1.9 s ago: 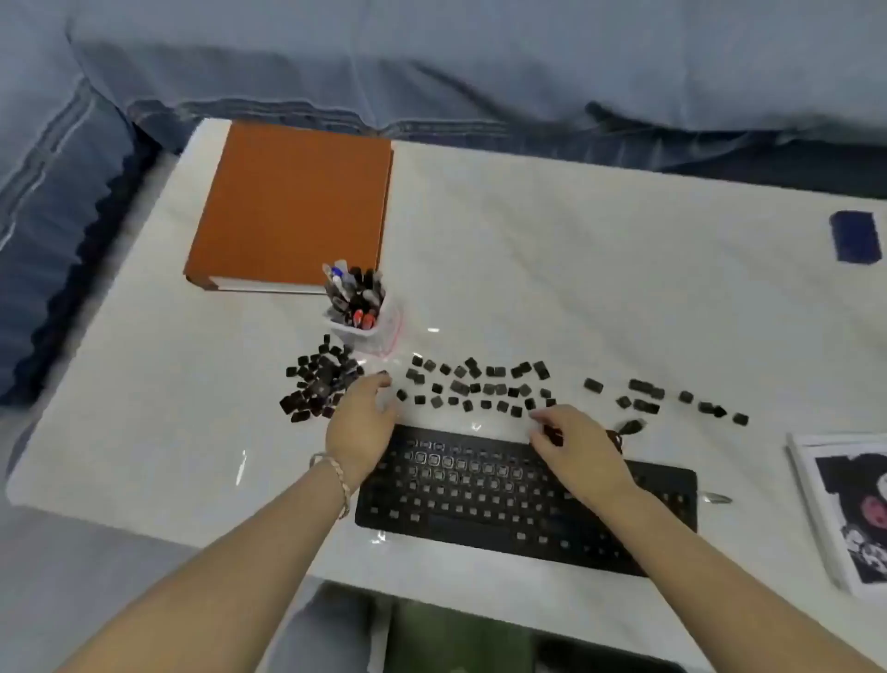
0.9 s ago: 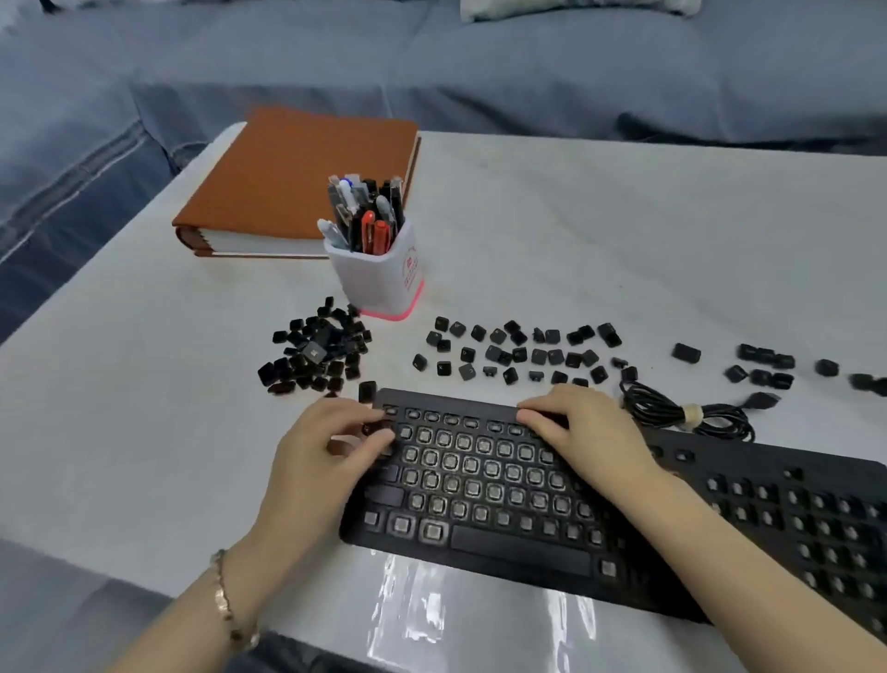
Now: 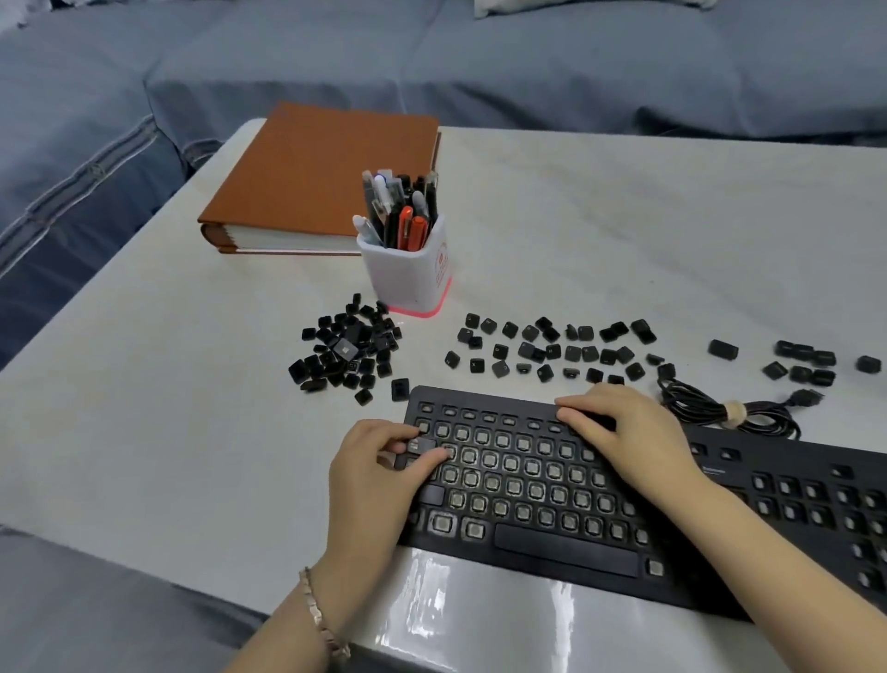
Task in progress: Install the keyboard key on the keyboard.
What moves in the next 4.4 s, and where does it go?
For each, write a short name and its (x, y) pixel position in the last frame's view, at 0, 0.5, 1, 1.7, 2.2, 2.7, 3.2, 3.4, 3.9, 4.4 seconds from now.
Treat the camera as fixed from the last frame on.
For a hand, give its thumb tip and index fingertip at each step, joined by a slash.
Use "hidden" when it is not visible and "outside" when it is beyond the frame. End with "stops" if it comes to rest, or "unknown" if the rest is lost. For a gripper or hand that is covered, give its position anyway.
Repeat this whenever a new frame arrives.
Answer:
black Delete keycap: (775, 369) (775, 369) (775, 369) (775, 369) (775, 369) (772, 366) (792, 411) (801, 432) (829, 498) (778, 508)
left hand: (446, 450)/(427, 432) (423, 451)/(424, 431) (416, 450)/(416, 437) (409, 438)/(416, 414) (647, 421)/(642, 389) (634, 423)/(636, 407) (655, 458)/(626, 422) (651, 457)/(623, 421) stops
right hand: (558, 407)/(547, 401) (556, 412)/(548, 403) (433, 458)/(434, 442) (437, 433)/(439, 419) (802, 391)/(789, 378) (760, 364)/(760, 361) (876, 463)/(879, 450) (861, 486)/(878, 471) (805, 507)/(793, 471) (758, 519)/(755, 487)

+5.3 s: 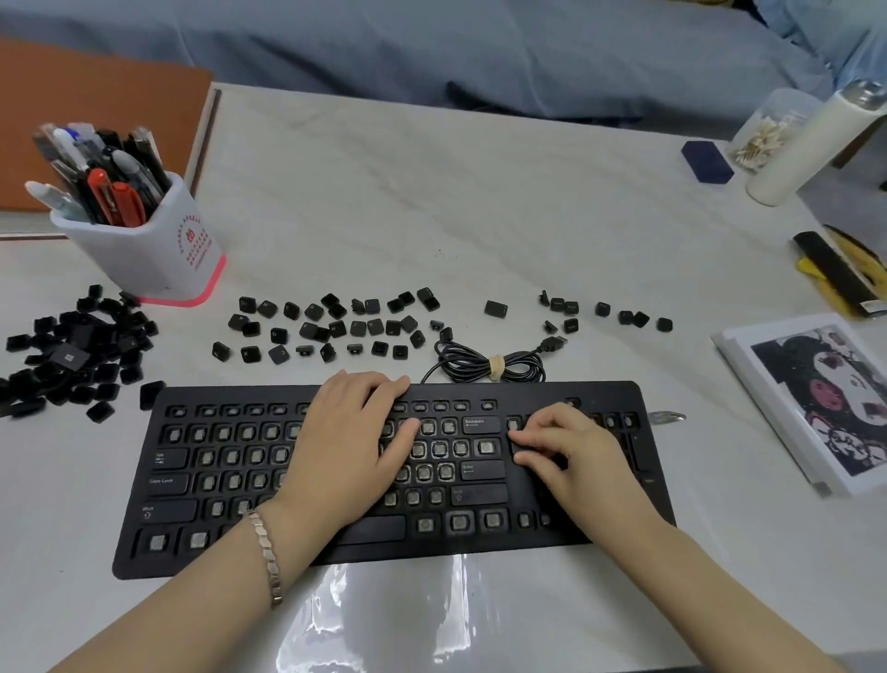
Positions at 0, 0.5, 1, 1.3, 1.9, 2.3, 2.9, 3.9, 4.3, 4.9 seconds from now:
black End keycap: (550, 327) (550, 327) (550, 319) (543, 326) (581, 406) (583, 424) (579, 448) (541, 444) stops
right hand: (516, 448)/(507, 436) (527, 461)/(513, 432) (548, 310)/(549, 307) (545, 328)/(538, 329) (549, 425)/(576, 370) (551, 439)/(569, 409) (572, 459)/(568, 443) (532, 455)/(530, 430) (533, 448)/(524, 427) (531, 449)/(523, 428)

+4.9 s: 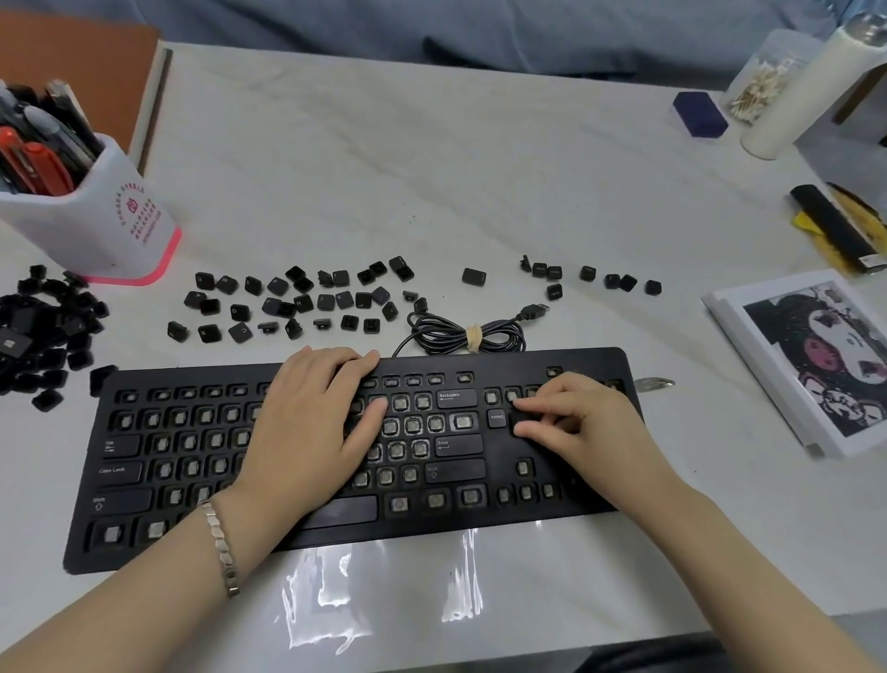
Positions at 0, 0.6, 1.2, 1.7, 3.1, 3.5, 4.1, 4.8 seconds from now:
black Page Down keycap: (554, 291) (554, 291) (554, 291) (554, 291) (554, 291) (554, 291) (576, 281) (567, 417)
left hand: (380, 393)/(366, 362) (381, 393)/(367, 359) (380, 393)/(366, 361) (380, 393)/(366, 361) (379, 392)/(365, 356) (380, 395)/(366, 363) (381, 395)/(369, 365) (497, 543)/(458, 384)
right hand: (510, 422)/(502, 400) (512, 433)/(502, 402) (515, 434)/(514, 422) (519, 441)/(508, 416) (511, 415)/(512, 416) (547, 321)/(541, 315) (570, 283)/(563, 271) (549, 432)/(557, 406)

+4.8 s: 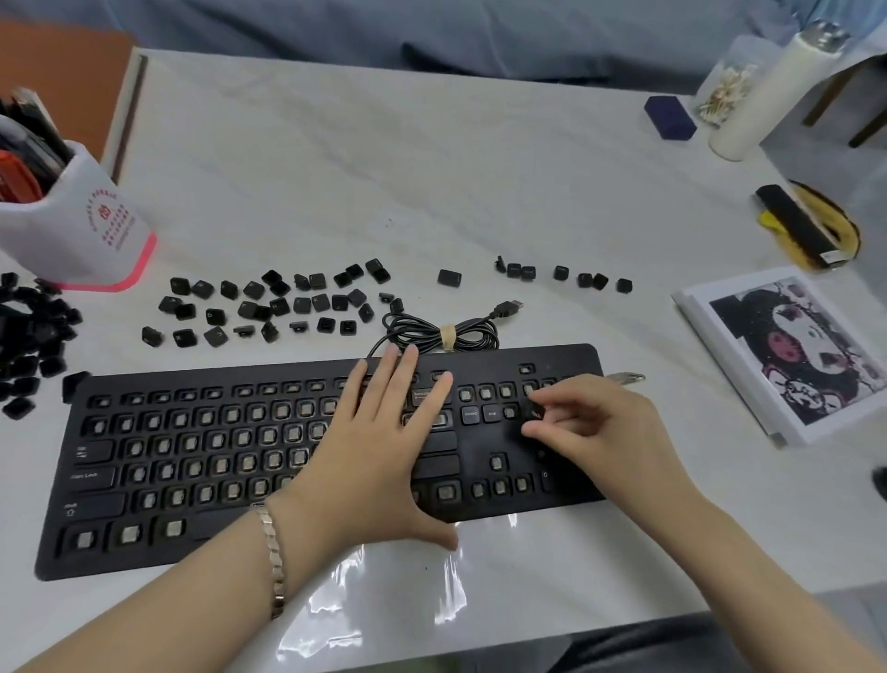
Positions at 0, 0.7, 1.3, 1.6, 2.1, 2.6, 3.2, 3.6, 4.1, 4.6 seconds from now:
black Page Down keycap: (535, 412) (510, 420) stops
silver metal hair clip: (625, 377) (625, 377) (625, 377) (625, 377) (625, 377) (614, 377) (468, 407) (459, 411) (458, 407) (458, 403)
left hand: (469, 537)/(434, 383) (442, 543)/(436, 375) (450, 508)/(402, 386) (447, 488)/(404, 381) (450, 475)/(410, 380) (453, 460)/(414, 383) (463, 437)/(453, 408) (465, 426)/(456, 409) (464, 424)/(456, 407) (462, 423)/(444, 395)
right hand: (519, 427)/(525, 401) (499, 433)/(500, 412) (494, 428)/(492, 408) (512, 425)/(502, 396) (522, 411)/(512, 396) (616, 378)/(609, 382) (468, 392)/(469, 395) (466, 417)/(470, 424) (458, 393)/(449, 396) (462, 389)/(456, 393)

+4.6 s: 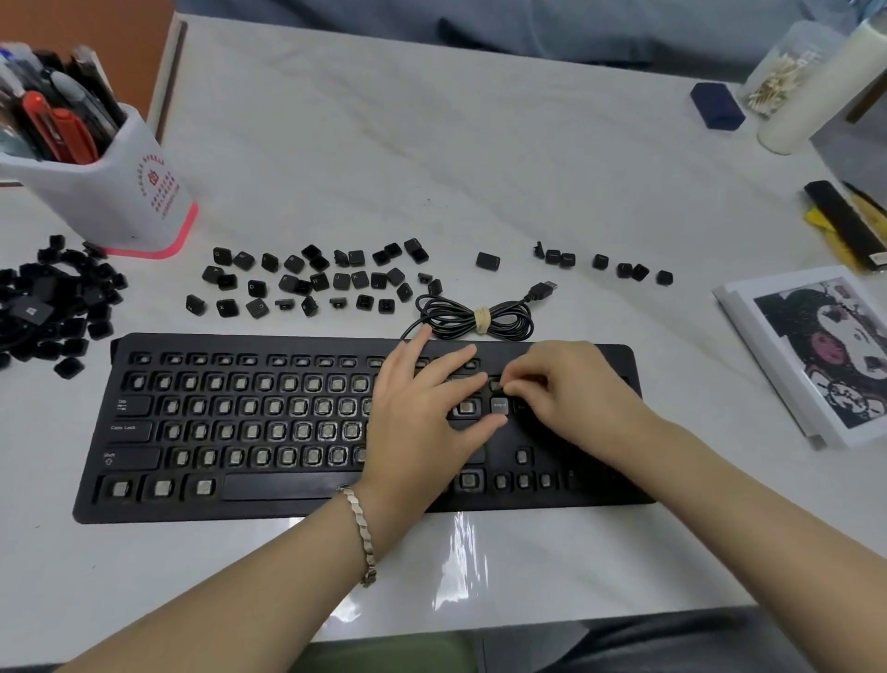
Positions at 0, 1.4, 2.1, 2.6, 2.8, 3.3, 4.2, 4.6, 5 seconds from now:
silver metal hair clip: (498, 386) (502, 392) (620, 332) (624, 343) hidden hidden hidden hidden hidden
left hand: (502, 406)/(482, 378) (507, 404)/(497, 402) (489, 384)/(521, 368) (494, 385)/(526, 367) (497, 401)/(517, 380) (492, 417)/(501, 394) (492, 415)/(494, 391) (507, 412)/(495, 398) (462, 371)/(452, 346)
right hand: (502, 373)/(494, 377) (511, 377)/(507, 393) (631, 329)/(609, 321) (645, 343)/(630, 330) (634, 344)/(620, 328) (578, 361)/(565, 342) (579, 364)/(565, 342) (576, 368)/(564, 343) (561, 269)/(557, 254)

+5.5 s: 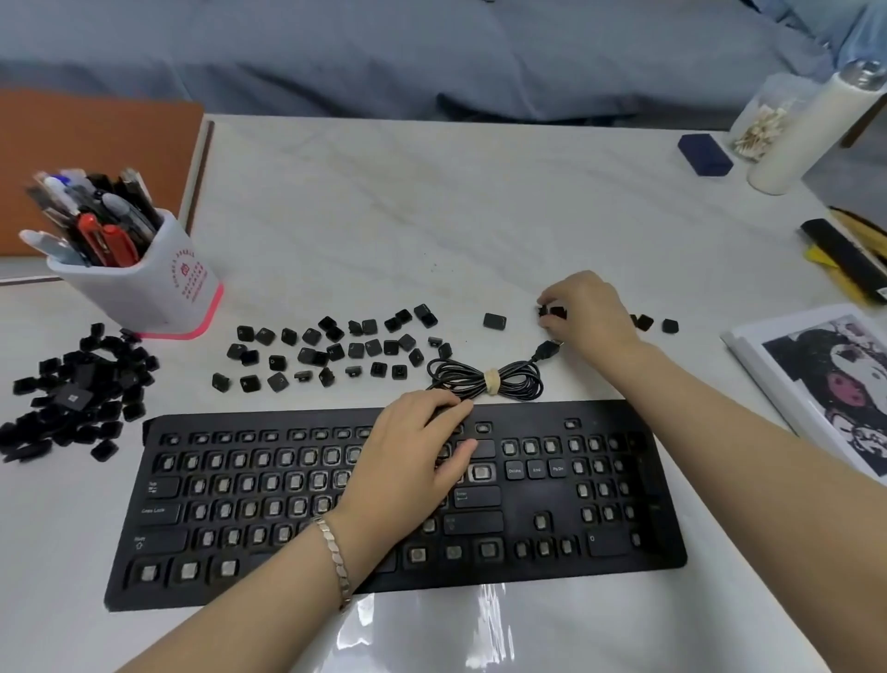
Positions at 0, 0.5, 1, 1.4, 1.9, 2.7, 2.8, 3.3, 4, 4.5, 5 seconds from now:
black Insert keycap: (543, 309) (548, 433) (521, 440) (519, 440) (524, 445) (531, 449) (531, 450) (533, 435) (511, 443) stops
right hand: (545, 312)/(538, 296) (537, 448)/(532, 426) (516, 451)/(511, 430) (510, 451)/(510, 427) (518, 463)/(505, 429) (493, 465)/(522, 443) (498, 465)/(520, 442) (523, 445)/(513, 417) (512, 446)/(501, 428) (517, 442)/(503, 435) (512, 453)/(504, 438)

